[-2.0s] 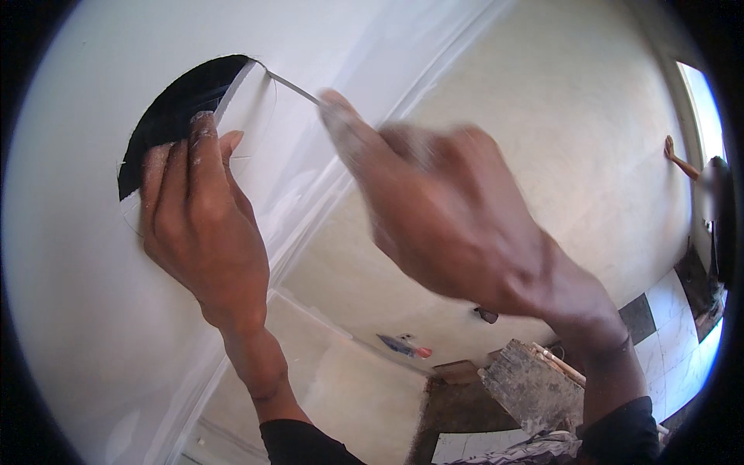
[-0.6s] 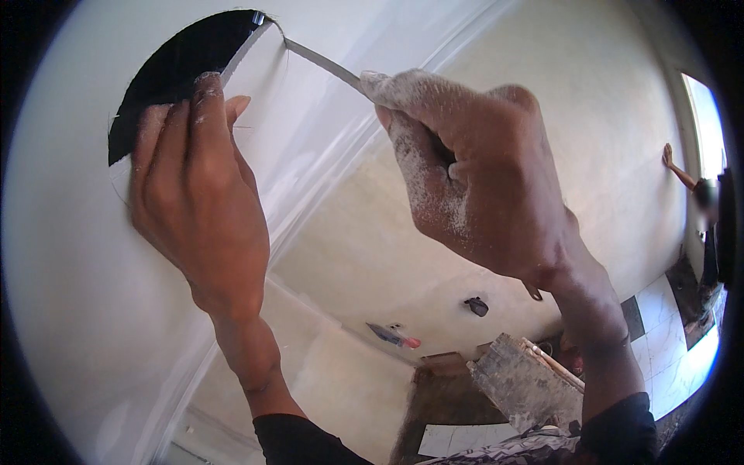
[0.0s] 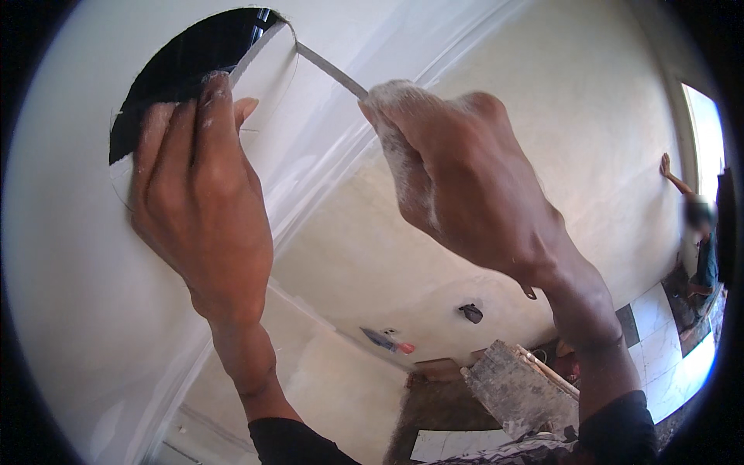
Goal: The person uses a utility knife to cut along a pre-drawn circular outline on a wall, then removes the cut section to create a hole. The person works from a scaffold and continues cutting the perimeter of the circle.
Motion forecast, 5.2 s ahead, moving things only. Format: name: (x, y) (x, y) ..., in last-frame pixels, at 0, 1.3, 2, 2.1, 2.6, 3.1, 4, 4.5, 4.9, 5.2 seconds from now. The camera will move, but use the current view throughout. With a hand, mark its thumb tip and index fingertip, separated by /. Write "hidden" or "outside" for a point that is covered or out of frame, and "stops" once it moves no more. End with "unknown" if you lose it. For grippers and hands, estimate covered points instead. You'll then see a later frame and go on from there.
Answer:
metal hacksaw blade: (344, 79) (357, 82) (328, 43) (327, 47) (341, 62) (333, 56) (325, 54) (311, 37) (326, 39) (307, 48)
left hand: (219, 121)/(219, 81) (219, 108)/(219, 72) (238, 101)/(240, 59) (235, 99)/(237, 61) (236, 91)/(240, 56) (221, 88)/(227, 51) (218, 91)/(227, 52) (223, 84)/(232, 44) (231, 68)/(239, 34) (218, 84)/(227, 48)
right hand: (390, 126)/(393, 127) (402, 129)/(408, 131) (375, 93)/(376, 86) (372, 100)/(373, 94) (386, 118)/(386, 112) (369, 93)/(375, 98) (366, 107)/(373, 102) (352, 82)/(358, 84) (370, 84)/(375, 85) (358, 95)/(360, 94)

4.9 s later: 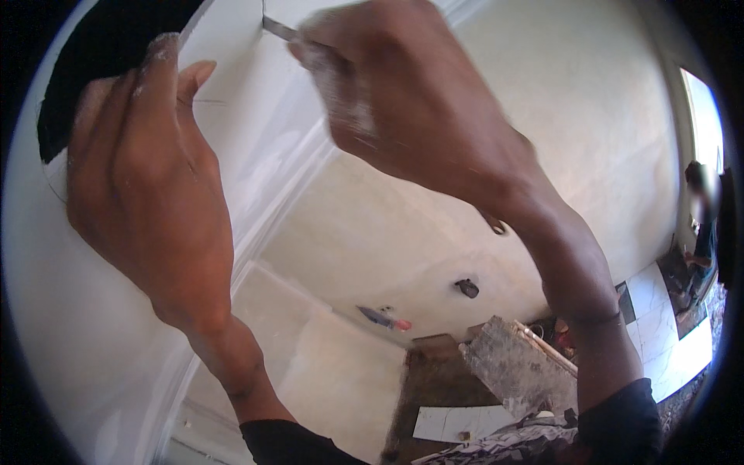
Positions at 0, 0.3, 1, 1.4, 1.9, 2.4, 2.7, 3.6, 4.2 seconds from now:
metal hacksaw blade: (282, 31) (259, 47) (274, 69) (269, 59) (263, 59) (266, 99) (276, 101) (278, 77) (241, 63)
left hand: (170, 86)/(174, 43) (159, 108)/(162, 64) (156, 119)/(162, 79) (158, 111)/(158, 75) (156, 114)/(160, 71) (145, 121)/(146, 82) (141, 126)/(144, 81) (166, 102)/(168, 62) (149, 126)/(148, 85)
right hand: (342, 84)/(349, 84) (327, 100)/(331, 98) (322, 127)/(334, 124) (321, 123)/(332, 118) (310, 108)/(318, 97) (337, 172)/(323, 160) (355, 185)/(350, 179) (314, 138)/(331, 138) (285, 125)/(299, 118)

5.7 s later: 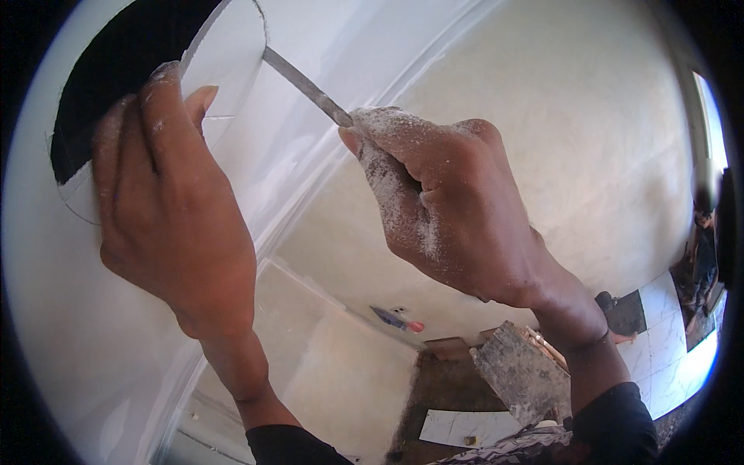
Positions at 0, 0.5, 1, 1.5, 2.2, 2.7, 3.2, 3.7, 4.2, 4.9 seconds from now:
metal hacksaw blade: (322, 100) (310, 118) (306, 61) (307, 99) (293, 80) (264, 53) (240, 69) (277, 111) (263, 67) (271, 79)
white drywall piece: (227, 56) (227, 56) (237, 28) (219, 58) (207, 35) (196, 22) (187, 47) (189, 53) (210, 32) (205, 29)
left hand: (189, 115)/(176, 77) (178, 125)/(163, 87) (188, 84)/(170, 50) (192, 104)/(169, 69) (186, 68)/(158, 45) (168, 59)/(146, 35) (158, 87)/(128, 67) (166, 83)/(145, 59) (179, 67)/(158, 41) (174, 63)/(157, 38)
right hand: (390, 168)/(386, 165) (363, 175)/(344, 165) (343, 124)/(333, 116) (347, 130)/(338, 128) (323, 104)/(317, 104) (303, 82)/(297, 79) (271, 113)/(287, 109) (317, 141)/(320, 143) (295, 111)/(304, 107) (295, 118)/(307, 117)

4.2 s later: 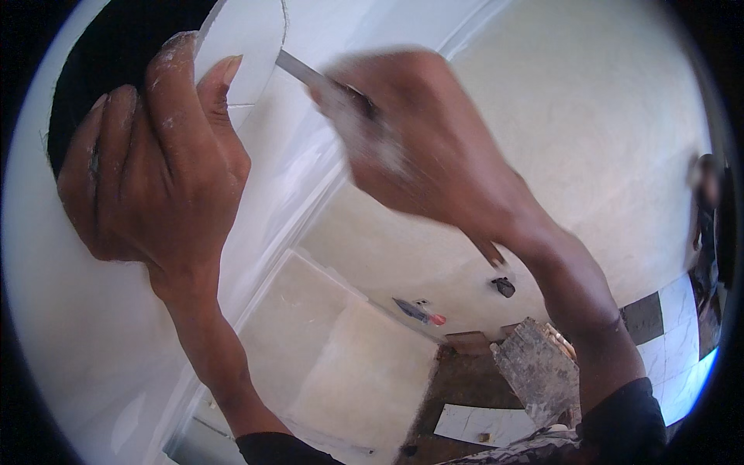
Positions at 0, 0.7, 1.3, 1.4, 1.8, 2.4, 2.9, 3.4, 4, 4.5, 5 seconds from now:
metal hacksaw blade: (306, 74) (316, 88) (327, 113) (331, 118) (333, 108) (312, 114) (282, 75) (294, 110) (275, 95) (309, 137) (267, 85)
white drywall piece: (244, 35) (239, 32) (240, 43) (236, 41) (245, 35) (235, 40) (248, 27) (240, 44) (238, 39) (229, 50) (238, 34)
right hand: (343, 123)/(351, 119) (345, 131)/(355, 129) (369, 151)/(371, 148) (359, 151)/(365, 148) (395, 161)/(396, 168) (356, 143)/(364, 150) (329, 132)/(326, 117) (339, 147)/(345, 158) (318, 126)/(323, 148) (348, 167)/(361, 186) (303, 120)/(319, 137)

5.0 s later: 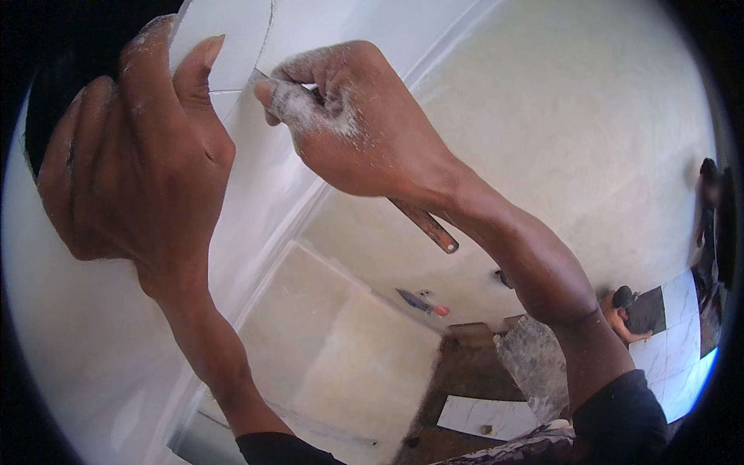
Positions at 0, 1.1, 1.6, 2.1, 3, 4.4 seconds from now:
metal hacksaw blade: (260, 78) (280, 112) (485, 225) (568, 324) outside hidden
white drywall piece: (228, 26) (221, 36) (322, 113) (534, 343) outside hidden
left hand: (199, 62)/(177, 32) (193, 70)/(173, 36) (264, 153)/(238, 136) (531, 344)/(530, 336) (540, 366)/(539, 365) (599, 334)/(602, 333)
right hand: (300, 114)/(317, 131) (303, 141)/(319, 153) (510, 277)/(503, 271) (561, 366)/(571, 348) outside (639, 427)/(638, 428)

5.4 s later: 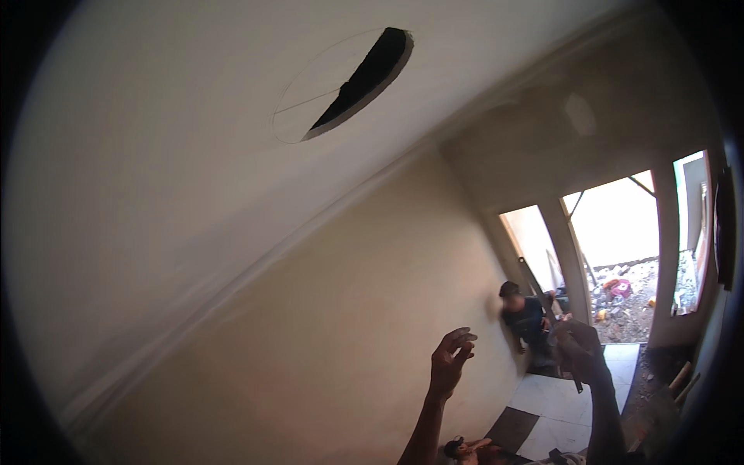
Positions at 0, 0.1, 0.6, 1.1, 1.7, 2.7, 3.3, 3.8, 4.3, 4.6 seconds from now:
metal hacksaw blade: (544, 305) (542, 310) (580, 323) hidden (641, 436) (404, 366) (418, 242) (331, 197) (323, 204) (321, 195)
left hand: (469, 342)/(465, 329) (460, 342)/(456, 329) (441, 361)/(435, 349) outside outside outside (410, 356)/(409, 333) (346, 146)/(378, 115) (295, 97)/(306, 85) (290, 97)/(290, 92)
right hand: (562, 333)/(555, 338) (560, 338)/(553, 343) (573, 357)/(566, 368) unknown

